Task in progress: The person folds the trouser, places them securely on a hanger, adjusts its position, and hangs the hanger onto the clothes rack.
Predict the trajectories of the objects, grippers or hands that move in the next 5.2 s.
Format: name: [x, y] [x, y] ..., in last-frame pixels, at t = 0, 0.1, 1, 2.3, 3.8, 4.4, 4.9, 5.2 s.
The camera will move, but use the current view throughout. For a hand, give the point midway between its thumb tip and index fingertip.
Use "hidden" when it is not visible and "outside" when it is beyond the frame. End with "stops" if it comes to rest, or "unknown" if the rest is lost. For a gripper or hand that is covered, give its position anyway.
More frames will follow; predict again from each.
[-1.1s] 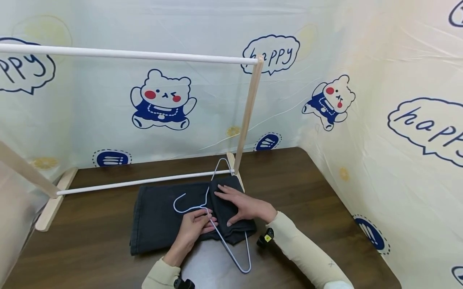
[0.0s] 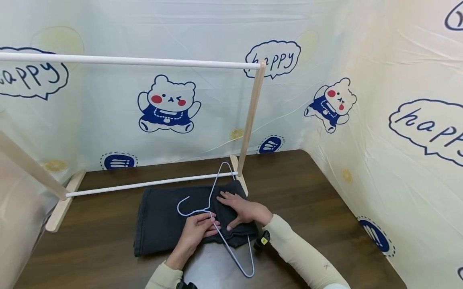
black folded trousers: [187, 218] [187, 218] [187, 216] [194, 216] [194, 214] [205, 203] [200, 211] [197, 214]
light blue wire hanger: [219, 214] [219, 214] [223, 211] [257, 203] [254, 204] [252, 202] [251, 207] [250, 206]
left hand: [208, 218] [208, 218] [213, 213] [213, 205] [221, 187] [205, 178] [173, 199] [163, 210]
right hand: [215, 214] [215, 214] [222, 198] [246, 181] [246, 183] [244, 179] [244, 186] [243, 186]

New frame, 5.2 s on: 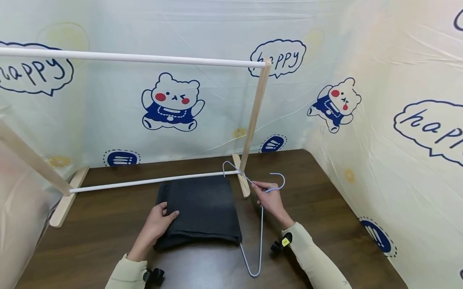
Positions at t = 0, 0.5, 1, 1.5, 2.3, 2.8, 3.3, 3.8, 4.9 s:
black folded trousers: [200, 212] [200, 215] [204, 212] [211, 207] [199, 199] [197, 209] [200, 209] stops
left hand: [166, 207] [171, 216] [188, 203] [209, 187] [168, 184] [157, 205] [169, 198] [178, 206] [177, 210]

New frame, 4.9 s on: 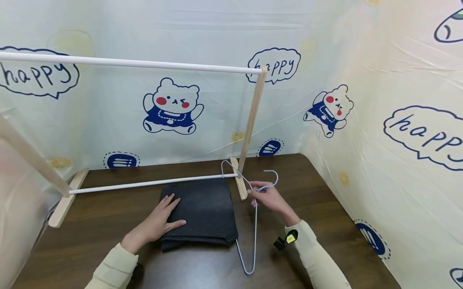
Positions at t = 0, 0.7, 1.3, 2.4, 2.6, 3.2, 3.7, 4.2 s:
black folded trousers: [199, 214] [194, 211] [192, 204] [221, 175] [220, 170] [217, 171] [221, 175] [221, 175]
light blue wire hanger: [247, 204] [240, 201] [234, 187] [230, 150] [231, 136] [227, 126] [228, 130] [225, 135]
left hand: [176, 212] [238, 228] [235, 212] [229, 168] [228, 154] [224, 136] [227, 139] [223, 145]
right hand: [240, 189] [228, 184] [220, 167] [218, 125] [220, 113] [214, 104] [212, 110] [210, 115]

